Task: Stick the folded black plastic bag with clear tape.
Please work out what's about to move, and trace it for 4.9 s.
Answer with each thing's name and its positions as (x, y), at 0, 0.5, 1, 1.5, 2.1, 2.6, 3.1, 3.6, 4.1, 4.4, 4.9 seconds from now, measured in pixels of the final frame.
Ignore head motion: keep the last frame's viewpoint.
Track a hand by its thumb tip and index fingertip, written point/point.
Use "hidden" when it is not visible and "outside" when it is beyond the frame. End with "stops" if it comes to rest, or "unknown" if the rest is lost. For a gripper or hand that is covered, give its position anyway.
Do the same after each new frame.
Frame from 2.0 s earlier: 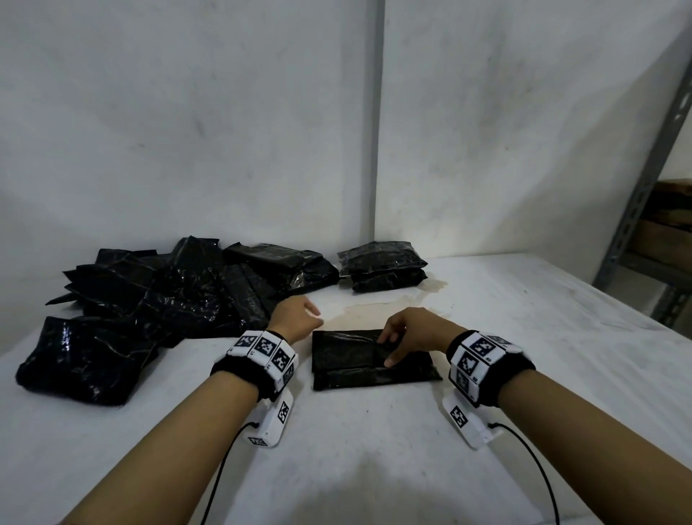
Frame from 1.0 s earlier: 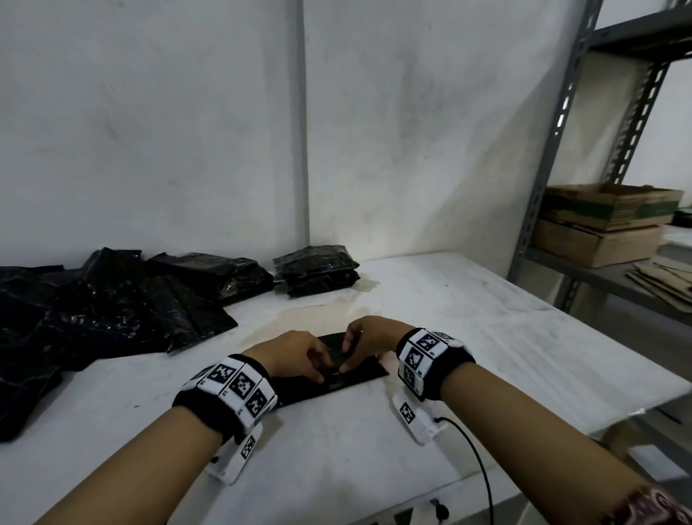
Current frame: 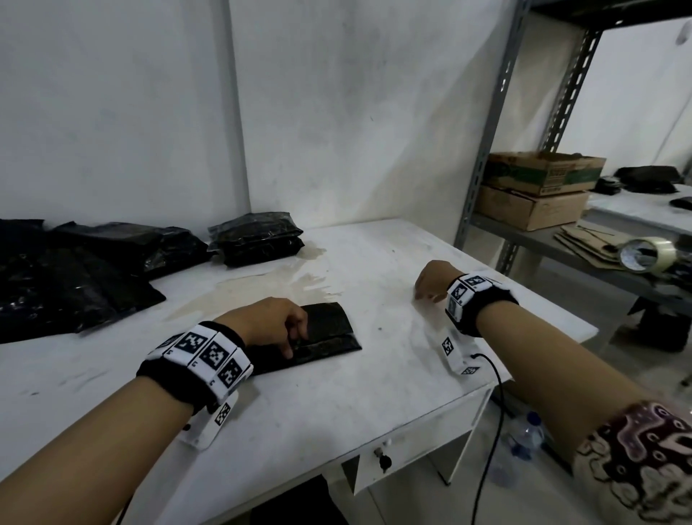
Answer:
right hand: (417, 298)/(421, 289) (396, 307)/(391, 298) (391, 296)/(395, 296) (386, 293)/(391, 289) (386, 292)/(392, 284) (386, 290)/(391, 284) (383, 289)/(393, 291) (383, 287)/(395, 288) (394, 293)/(394, 290) (393, 292)/(395, 290) (383, 294)/(393, 290)

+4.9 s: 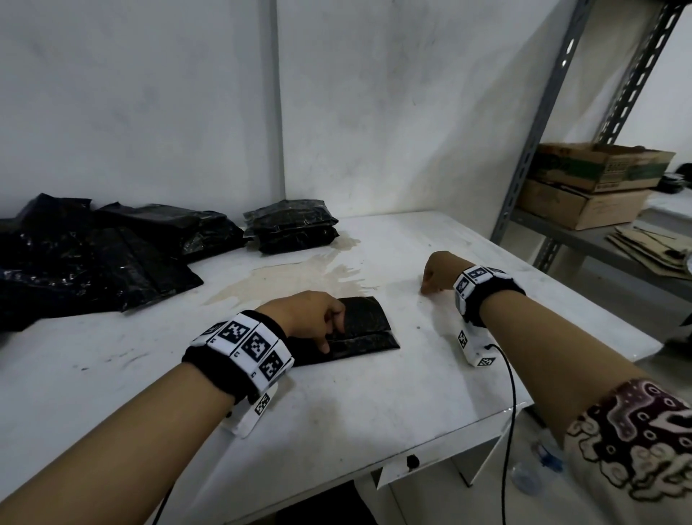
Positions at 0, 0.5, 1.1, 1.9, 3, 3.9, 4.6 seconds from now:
right hand: (421, 290)/(430, 287) (431, 290)/(432, 288) (418, 290)/(432, 283) (433, 293)/(435, 288) (423, 293)/(431, 289) (417, 288)/(435, 280) (442, 312)/(443, 307)

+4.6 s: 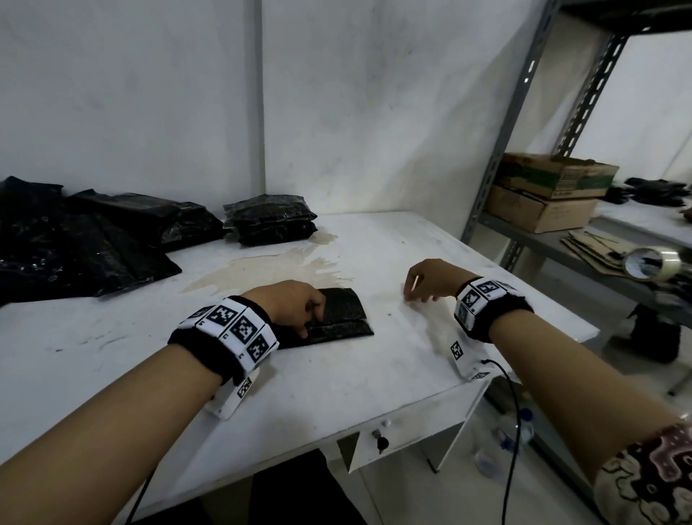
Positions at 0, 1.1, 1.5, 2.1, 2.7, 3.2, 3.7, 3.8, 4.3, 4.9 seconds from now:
folded black plastic bag: (319, 318) (355, 338) (353, 338) stops
strip of clear tape: hidden hidden hidden hidden hidden hidden (454, 362) (453, 356) (443, 337) (414, 286)
left hand: (301, 332)/(318, 322) (329, 347)/(350, 339) (330, 347)/(350, 341) (331, 349)/(350, 339) stops
right hand: (410, 301)/(411, 296) (471, 392)/(470, 376) (468, 386)/(461, 367) (475, 396)/(466, 371) (469, 389)/(468, 375) (461, 372)/(467, 364) (461, 361)/(452, 361) (459, 351)/(451, 354) (451, 321)/(442, 328) (442, 252)/(422, 255)

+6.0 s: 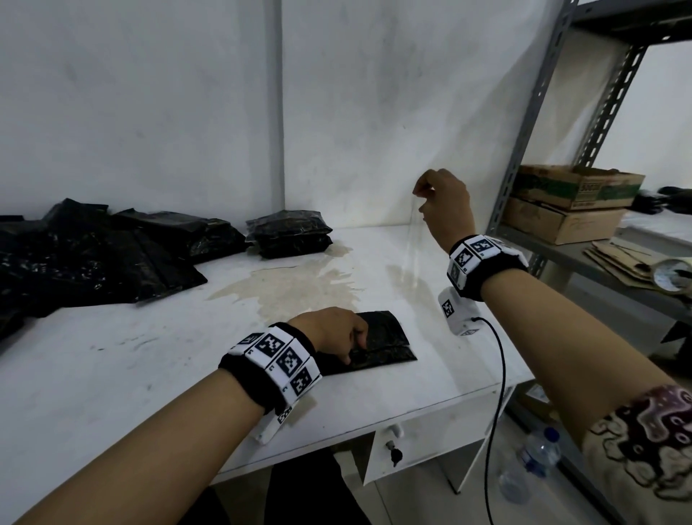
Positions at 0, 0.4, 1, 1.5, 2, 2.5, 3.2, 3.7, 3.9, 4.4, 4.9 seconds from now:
strip of clear tape: (414, 236) (413, 229) (403, 182) (380, 215) (359, 206) (362, 219) (335, 283) (322, 256) (325, 249) (339, 287) (342, 323)
left hand: (346, 361)/(361, 348) (346, 361)/(361, 348) (359, 349)/(363, 343) (358, 345)/(364, 344) (341, 313)/(346, 315) (332, 272)/(334, 273) (270, 300)/(273, 301) (256, 248)/(254, 247) (257, 247)/(257, 245) (269, 302)/(267, 297) (274, 331)/(272, 327)
right hand: (436, 204)/(418, 197) (436, 197)/(418, 186) (416, 142)/(408, 138) (394, 170)/(389, 169) (375, 151)/(373, 149) (392, 147)/(392, 146) (405, 273)/(401, 248) (397, 264)/(396, 263) (395, 243)/(401, 244) (404, 271)/(402, 273) (416, 310)/(413, 312)

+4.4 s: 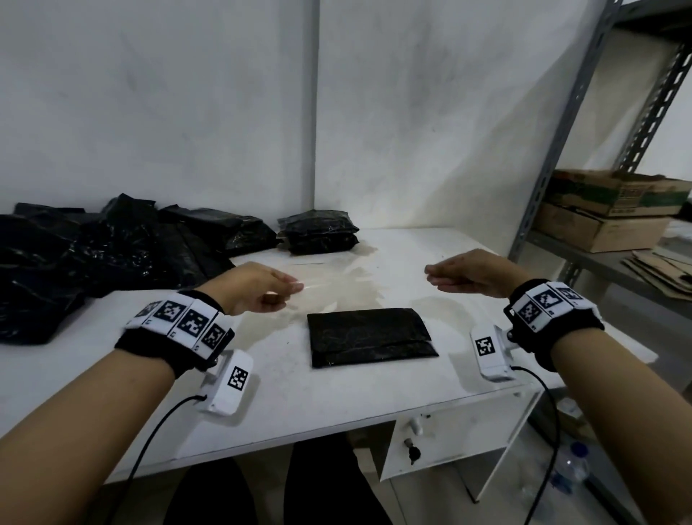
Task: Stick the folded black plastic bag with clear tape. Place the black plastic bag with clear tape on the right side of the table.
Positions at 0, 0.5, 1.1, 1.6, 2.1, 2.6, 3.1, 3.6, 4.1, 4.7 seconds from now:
folded black plastic bag: (371, 337) (371, 337) (371, 337) (371, 337) (371, 337) (371, 337) (371, 338) (369, 330) (359, 298) (330, 250)
strip of clear tape: (364, 281) (367, 316) (366, 333) (366, 336) (366, 338) (366, 341) (368, 341) (368, 335) (356, 305) (319, 260)
left hand: (299, 292)/(297, 288) (302, 320)/(300, 317) (298, 338)/(296, 328) (295, 339)/(293, 327) (295, 340)/(292, 330) (297, 345)/(294, 335) (299, 348)/(295, 335) (295, 346)/(294, 334) (289, 325)/(285, 319) (254, 272)/(232, 256)
right hand: (428, 269)/(426, 272) (439, 308)/(436, 310) (435, 327)/(432, 328) (438, 336)/(432, 336) (431, 338)/(429, 337) (430, 342)/(428, 339) (429, 339)/(431, 334) (417, 321)/(422, 325) (394, 297)/(387, 291) (364, 262)/(357, 256)

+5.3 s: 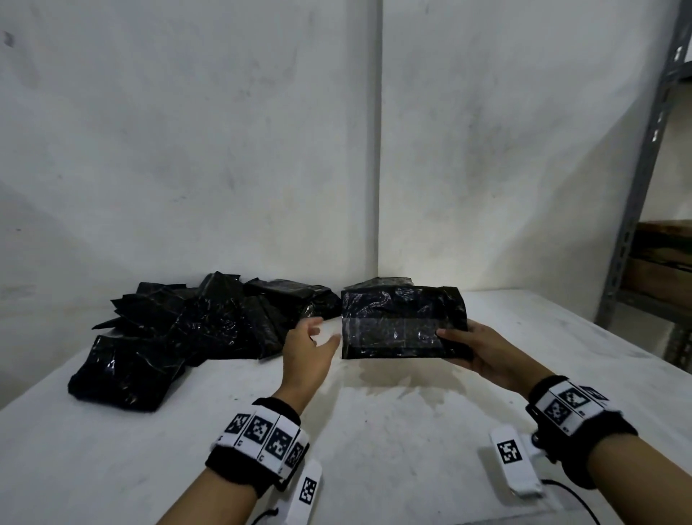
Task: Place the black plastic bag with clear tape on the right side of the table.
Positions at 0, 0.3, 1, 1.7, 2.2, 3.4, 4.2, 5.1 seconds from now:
folded black plastic bag: (404, 322) (405, 323) (400, 326) (395, 325) (388, 325) (373, 312) (386, 317) (382, 294)
strip of clear tape: (393, 332) (394, 333) (390, 338) (392, 335) (388, 332) (377, 322) (386, 323) hidden
left hand: (336, 329)/(323, 317) (332, 328)/(338, 332) (333, 346)/(327, 341) (352, 331)/(352, 331) (362, 336)/(359, 330) (347, 327)/(343, 317) (349, 321)/(358, 321) (354, 286)/(365, 294)
right hand: (438, 333)/(432, 325) (438, 333)/(431, 325) (435, 335)/(425, 323) (430, 335)/(424, 323) (426, 332)/(417, 323) (443, 318)/(431, 313) (419, 321)/(409, 327) (386, 307)/(368, 288)

